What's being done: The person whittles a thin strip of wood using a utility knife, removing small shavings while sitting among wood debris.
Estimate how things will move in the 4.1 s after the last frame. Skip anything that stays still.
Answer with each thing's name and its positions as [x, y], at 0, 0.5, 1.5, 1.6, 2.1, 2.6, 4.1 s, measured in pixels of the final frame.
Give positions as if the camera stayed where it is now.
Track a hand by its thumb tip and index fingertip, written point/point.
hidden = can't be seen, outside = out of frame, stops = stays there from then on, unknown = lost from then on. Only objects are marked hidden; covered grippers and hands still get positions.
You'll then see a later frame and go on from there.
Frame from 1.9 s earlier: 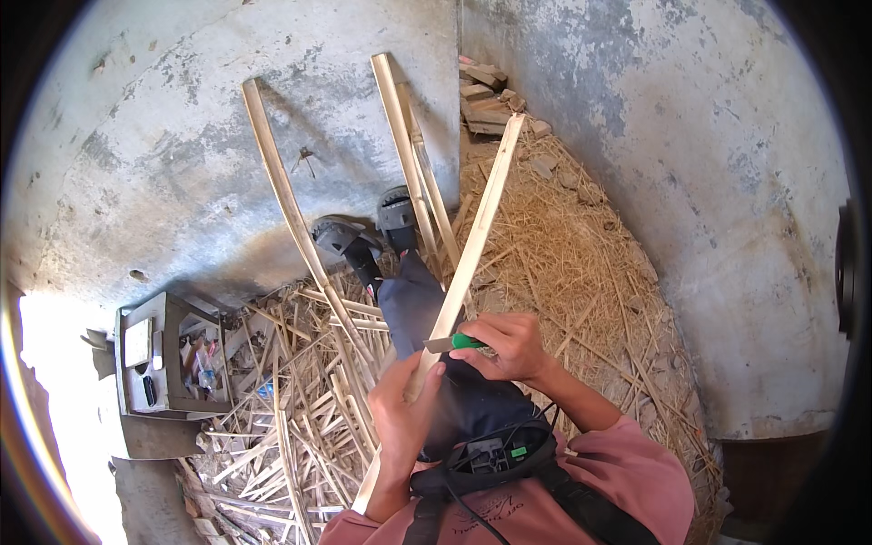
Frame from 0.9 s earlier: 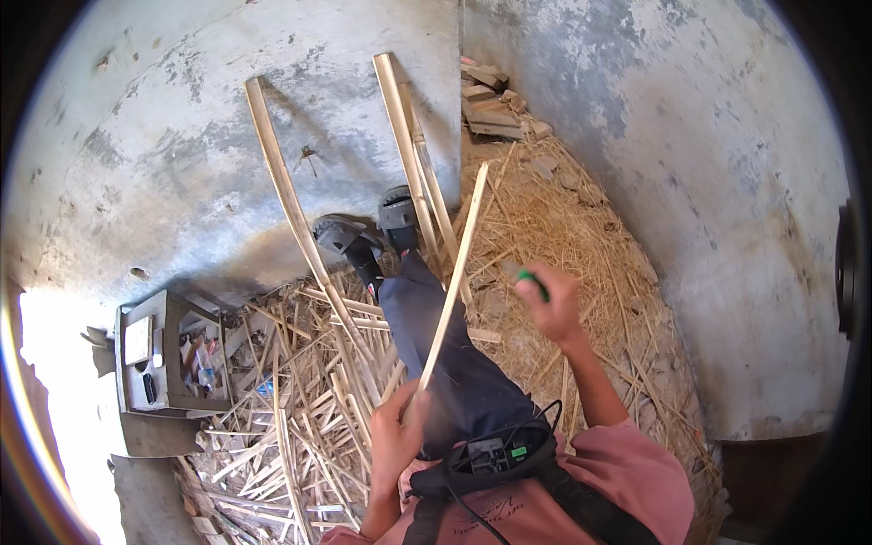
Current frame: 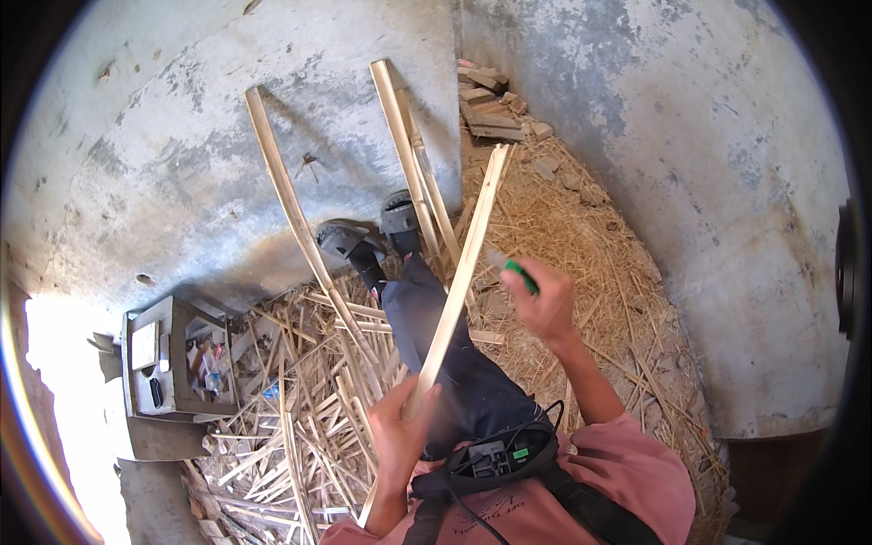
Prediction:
thin wooden strip: [451, 313] [450, 314] [455, 331] [457, 313] [456, 312] [458, 315] [449, 321]
green utility knife: [518, 271] [462, 348] [496, 308] [481, 328] [472, 331] [474, 327] [472, 337]
left hand: [436, 388]/[421, 375] [435, 378]/[434, 360] [436, 390]/[436, 384] [439, 385]/[438, 380] [441, 367]/[437, 363] [444, 373]/[438, 369] [443, 374]/[431, 391]
right hand: [501, 278]/[510, 273] [451, 357]/[462, 338] [482, 315]/[493, 303] [468, 336]/[479, 321] [459, 342]/[473, 324] [460, 340]/[478, 323] [459, 349]/[476, 330]

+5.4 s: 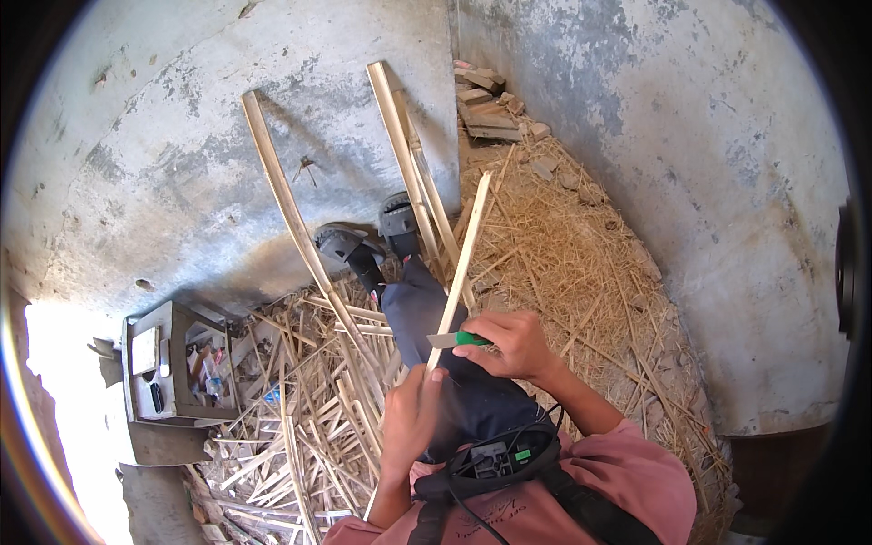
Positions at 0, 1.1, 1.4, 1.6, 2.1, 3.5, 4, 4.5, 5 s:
thin wooden strip: [446, 324] [449, 341] [455, 344] [455, 342] [454, 339] [448, 351] [435, 367] [444, 345] [444, 347]
green utility knife: [467, 339] [500, 302] [513, 288] [506, 296] [503, 309] [517, 262] [562, 246] [479, 326] [484, 312]
left hand: [435, 373]/[440, 378] [444, 381]/[434, 383] [448, 375]/[439, 375] [453, 363]/[454, 368] [448, 356]/[461, 369] [439, 373]/[443, 393] [428, 390]/[436, 406] [432, 367]/[438, 351] [435, 369]/[437, 352]
right hand: [455, 351]/[467, 334] [470, 316]/[474, 301] [477, 300]/[471, 292] [469, 310]/[464, 300] [487, 322]/[491, 309] [505, 268]/[518, 262] [548, 247]/[549, 250] [464, 338]/[479, 324] [471, 322]/[486, 308]

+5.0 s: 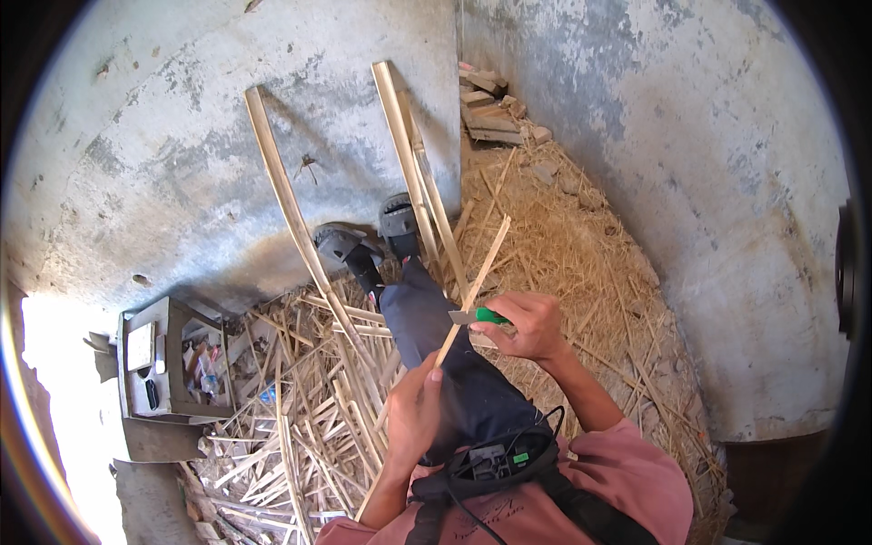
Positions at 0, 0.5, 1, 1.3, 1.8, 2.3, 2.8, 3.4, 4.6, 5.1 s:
thin wooden strip: [444, 350] [440, 364] [434, 354] [444, 357] [450, 358] [436, 373] [441, 359] [452, 379] [432, 352] [439, 348]
green utility knife: [485, 316] [571, 238] [479, 323] [473, 332] [483, 324] [595, 229] [476, 334] [583, 232] [491, 306] [473, 313]
left hand: [435, 372]/[436, 355] [422, 390]/[421, 374] [425, 379]/[427, 359] [428, 382]/[442, 367] [431, 382]/[452, 371] [414, 408]/[433, 399] [436, 385]/[431, 366] [434, 411]/[430, 393] [417, 375]/[439, 388] [431, 373]/[430, 376]
right hand: [472, 326]/[487, 312] [550, 231]/[554, 234] [466, 334]/[477, 317] [456, 346]/[473, 328] [466, 337]/[485, 318] [576, 216]/[572, 228] [461, 346]/[478, 328] [563, 222]/[559, 233] [480, 312]/[489, 305] [458, 323]/[477, 313]

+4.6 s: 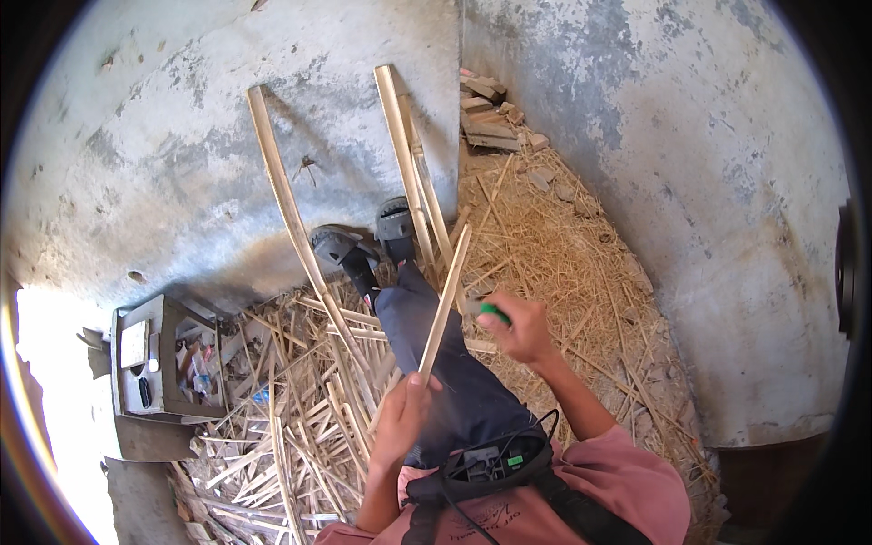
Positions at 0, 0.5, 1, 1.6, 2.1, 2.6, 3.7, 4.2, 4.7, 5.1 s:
thin wooden strip: [429, 354] [436, 350] [423, 377] [445, 348] [456, 339] [459, 338] [453, 341] [453, 334] stops
green utility knife: [489, 309] [471, 315] [483, 300] [497, 284] [509, 284] [521, 286] [522, 289] [475, 349] [467, 350] [467, 348]
left hand: [414, 376]/[436, 390] [428, 374]/[426, 377] [405, 410]/[407, 422] [427, 366]/[436, 385] [447, 351]/[456, 371] [450, 350]/[454, 370] [445, 358]/[450, 379] [436, 355]/[456, 369] [432, 354]/[451, 372] [431, 353]/[443, 382]
right hand: [478, 315]/[487, 308] [457, 325]/[475, 316] [595, 191]/[591, 202] [467, 292]/[461, 288] [471, 292]/[462, 286] [480, 291]/[474, 279] [485, 301]/[480, 289] [460, 361]/[473, 341] [454, 363]/[467, 341] [457, 354]/[473, 332]

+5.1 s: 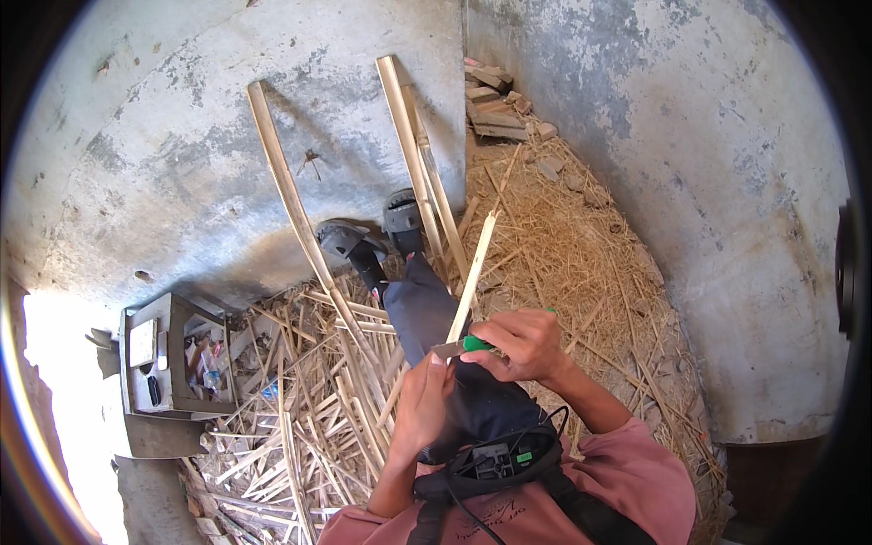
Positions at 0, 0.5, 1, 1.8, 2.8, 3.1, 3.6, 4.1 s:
thin wooden strip: [455, 331] [442, 345] [449, 330] [444, 356] [438, 360] [434, 360] [447, 332] [459, 344]
green utility knife: [473, 345] [499, 316] [471, 339] [473, 339] [499, 293] [492, 293] [484, 302] [491, 324]
left hand: [436, 350]/[449, 379] [433, 360]/[443, 383] [435, 355]/[442, 371] [444, 368]/[443, 372] [434, 381]/[439, 396] [443, 376]/[436, 383] [450, 344]/[450, 369] [460, 352]/[460, 377]
right hand: [463, 351]/[479, 329] [485, 325]/[497, 308] [459, 351]/[474, 332] [459, 353]/[473, 335] [484, 302]/[498, 292] [477, 303]/[486, 296] [473, 311]/[480, 295] [471, 341]/[488, 315]

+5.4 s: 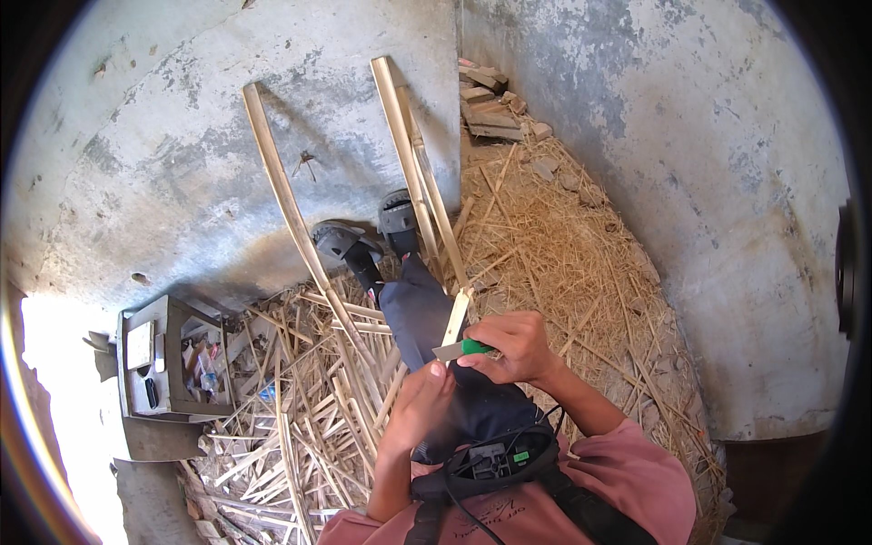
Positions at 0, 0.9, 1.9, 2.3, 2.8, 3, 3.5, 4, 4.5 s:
thin wooden strip: [450, 337] [452, 374] [440, 354] [442, 360] [401, 385] [422, 363] [453, 349] [456, 348] [443, 344]
green utility knife: [473, 347] [568, 236] [471, 331] [486, 322] [535, 288] [552, 275] [519, 307] [525, 294] [484, 336]
left hand: [434, 357]/[443, 395] [428, 387]/[432, 420] [430, 366]/[438, 385] [430, 374]/[435, 397] [400, 402]/[403, 408] [420, 378]/[417, 392] [449, 365]/[447, 379] [450, 363]/[457, 385] [439, 359]/[451, 379]
right hand: [455, 362]/[470, 339] [546, 235]/[550, 239] [457, 344]/[477, 325] [466, 338]/[487, 319] [605, 219]/[594, 231] [532, 277]/[524, 279] [479, 312]/[477, 304] [491, 301]/[480, 301] [477, 345]/[478, 325]

